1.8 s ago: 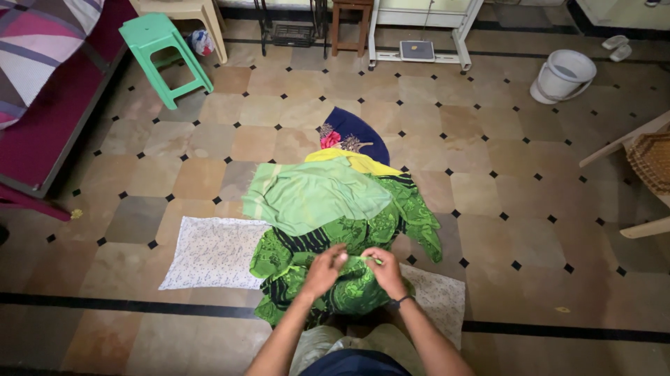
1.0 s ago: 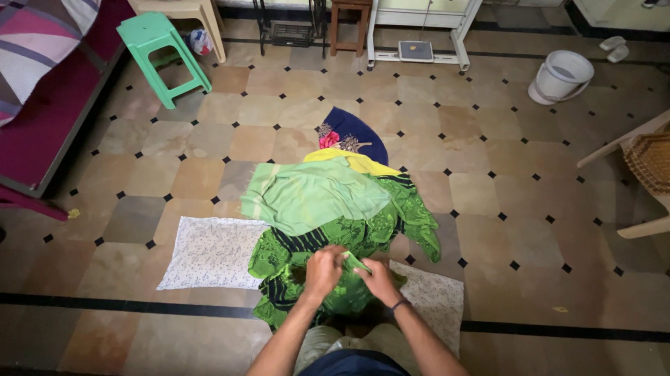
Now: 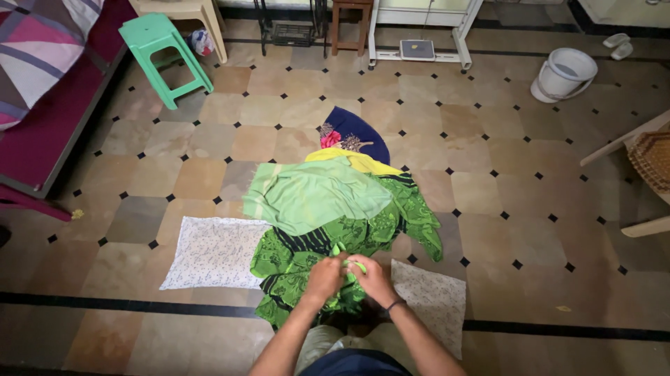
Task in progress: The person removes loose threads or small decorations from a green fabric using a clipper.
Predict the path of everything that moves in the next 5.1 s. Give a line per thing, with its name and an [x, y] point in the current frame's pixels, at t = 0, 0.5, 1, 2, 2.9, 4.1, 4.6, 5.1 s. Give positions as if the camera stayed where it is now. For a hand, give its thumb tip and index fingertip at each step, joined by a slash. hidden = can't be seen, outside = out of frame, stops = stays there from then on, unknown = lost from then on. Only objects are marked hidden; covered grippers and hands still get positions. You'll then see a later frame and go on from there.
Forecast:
green and black patterned fabric: [341, 292] [343, 288] [343, 284] [340, 293] [347, 258] [343, 283] stops
left hand: [347, 269]/[345, 259] [340, 254]/[338, 252] [332, 250]/[331, 247] [341, 267]/[341, 261] [344, 200]/[348, 183] [336, 269]/[333, 247] [332, 258]/[336, 251] [324, 254]/[327, 249]
right hand: [350, 264]/[350, 259] [355, 270]/[361, 270] [373, 277]/[378, 278] [348, 273]/[354, 269] [429, 217]/[420, 216] [351, 257]/[351, 254] [351, 258]/[349, 253] [376, 277]/[372, 273]

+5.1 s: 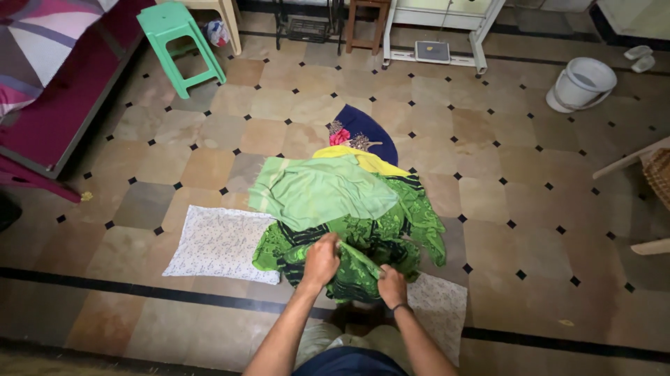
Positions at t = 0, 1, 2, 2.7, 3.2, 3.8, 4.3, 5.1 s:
left hand: [333, 247]/[337, 241] [342, 257]/[345, 251] [345, 267]/[341, 246] [339, 259]/[340, 254] [331, 256]/[331, 252] [342, 259]/[343, 257] [345, 250]/[344, 251] [329, 256]/[328, 253]
right hand: [383, 273]/[379, 269] [362, 256]/[359, 253] [365, 249]/[365, 249] [355, 265]/[361, 265] [377, 255]/[380, 256] [356, 251]/[359, 250] [365, 257]/[368, 256] [384, 259]/[385, 261]

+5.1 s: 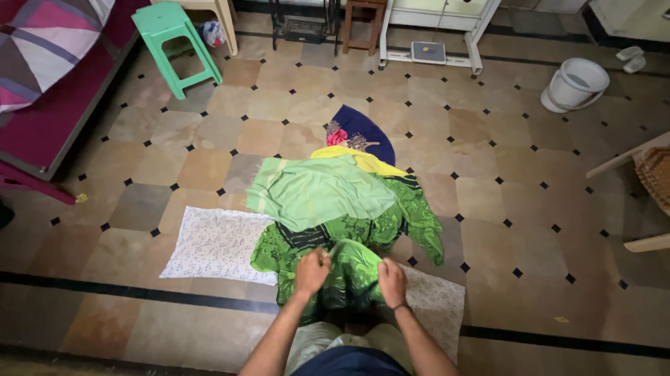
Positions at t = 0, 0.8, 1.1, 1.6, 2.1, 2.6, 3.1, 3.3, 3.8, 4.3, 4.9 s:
left hand: [327, 259]/[326, 255] [354, 262]/[353, 259] [350, 259]/[347, 260] [348, 253]/[348, 248] [335, 248]/[334, 245] [351, 259]/[347, 235] [346, 256]/[350, 254] [349, 255]/[352, 254] [343, 253]/[344, 249] [351, 261]/[351, 251] [348, 256]/[350, 254]
right hand: [382, 262]/[383, 263] [359, 261]/[359, 262] [355, 261]/[356, 260] [373, 267]/[375, 267] [392, 254]/[391, 254] [352, 246]/[352, 247] [354, 257]/[360, 256] [363, 261]/[371, 261] [396, 259]/[397, 253] [367, 253]/[361, 243] [390, 274]/[392, 268]

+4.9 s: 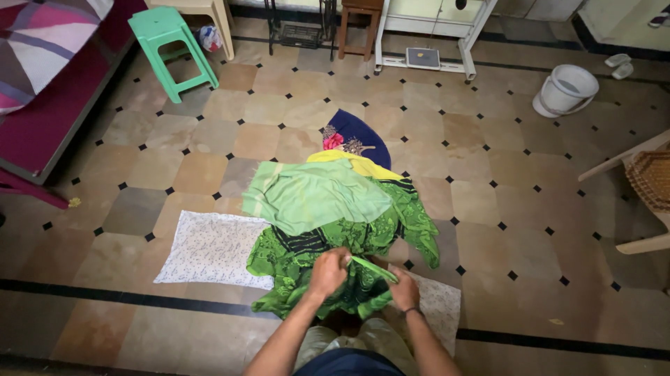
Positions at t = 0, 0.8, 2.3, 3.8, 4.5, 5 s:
left hand: [345, 258]/[348, 257] [344, 263]/[346, 252] [342, 265]/[341, 256] [345, 262]/[349, 254] [344, 249]/[344, 251] [335, 252]/[333, 249]
right hand: [386, 277]/[389, 271] [351, 258]/[350, 252] [348, 260]/[357, 259] [352, 259]/[356, 256] [357, 267]/[363, 268] [367, 261]/[368, 263]

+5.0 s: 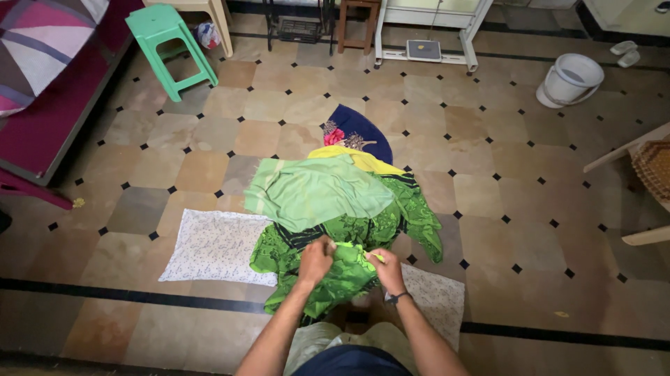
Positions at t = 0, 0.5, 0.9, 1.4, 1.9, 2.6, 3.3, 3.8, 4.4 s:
green and black patterned fabric: [337, 280] [335, 286] [335, 285] [332, 279] [365, 236] [346, 275] [345, 280] [349, 277] [344, 284]
left hand: [334, 246]/[332, 244] [343, 258]/[344, 255] [340, 247]/[338, 246] [351, 244]/[350, 243] [329, 213]/[331, 211] [300, 244]/[304, 233] [332, 245]/[334, 235] [330, 246]/[322, 233] [333, 252]/[334, 248]
right hand: [367, 255]/[368, 257] [351, 256]/[353, 255] [352, 260]/[355, 260] [358, 279]/[365, 276] [487, 162]/[474, 157] [398, 250]/[399, 248] [353, 255]/[351, 248] [377, 253]/[379, 252] [348, 253]/[346, 246]

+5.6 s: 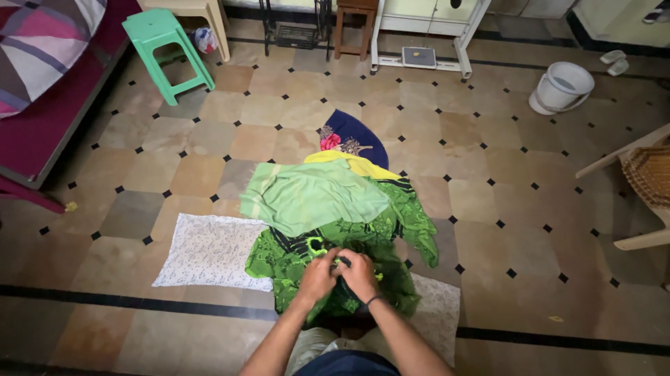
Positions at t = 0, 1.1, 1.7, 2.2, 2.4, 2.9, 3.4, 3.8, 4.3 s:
left hand: [340, 269]/[340, 248] [325, 245]/[322, 241] [334, 261]/[332, 244] [329, 259]/[333, 254] [331, 255]/[333, 251] [327, 244]/[324, 241] [339, 268]/[331, 241] [332, 261]/[326, 252] [323, 252]/[322, 247]
right hand: [341, 263]/[339, 255] [369, 285]/[369, 286] [347, 247]/[348, 248] [330, 261]/[342, 256] [335, 259]/[349, 259] [370, 265]/[376, 260] [346, 256]/[347, 248] [341, 257]/[339, 249] [358, 260]/[365, 252]

